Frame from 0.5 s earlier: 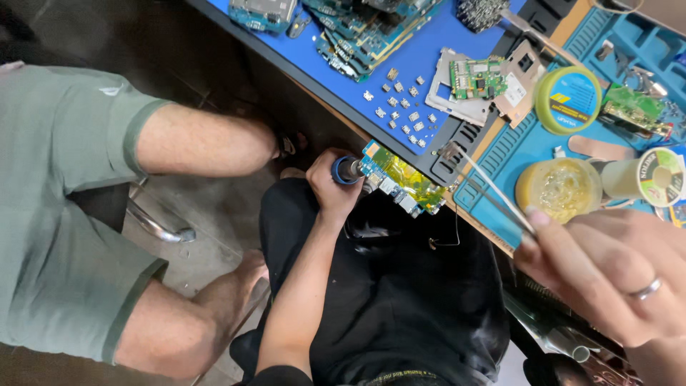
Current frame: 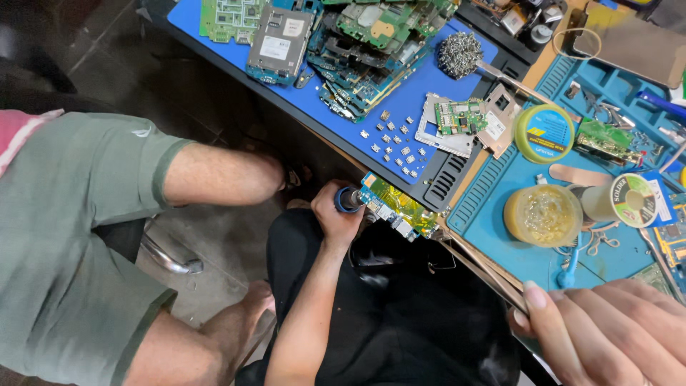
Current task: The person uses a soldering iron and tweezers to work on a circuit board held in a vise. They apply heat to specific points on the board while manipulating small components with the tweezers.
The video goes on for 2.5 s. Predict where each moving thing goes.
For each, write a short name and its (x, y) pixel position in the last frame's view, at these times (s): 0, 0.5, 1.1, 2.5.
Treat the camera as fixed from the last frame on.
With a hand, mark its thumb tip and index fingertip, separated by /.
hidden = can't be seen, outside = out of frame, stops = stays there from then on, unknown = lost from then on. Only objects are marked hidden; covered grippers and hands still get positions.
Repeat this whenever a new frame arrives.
metal tweezers: (493, 281) (590, 262) outside outside
small metal connector: (438, 234) (498, 218) outside outside
right hand: (521, 310)/(533, 292) (638, 286)/(616, 317) outside outside

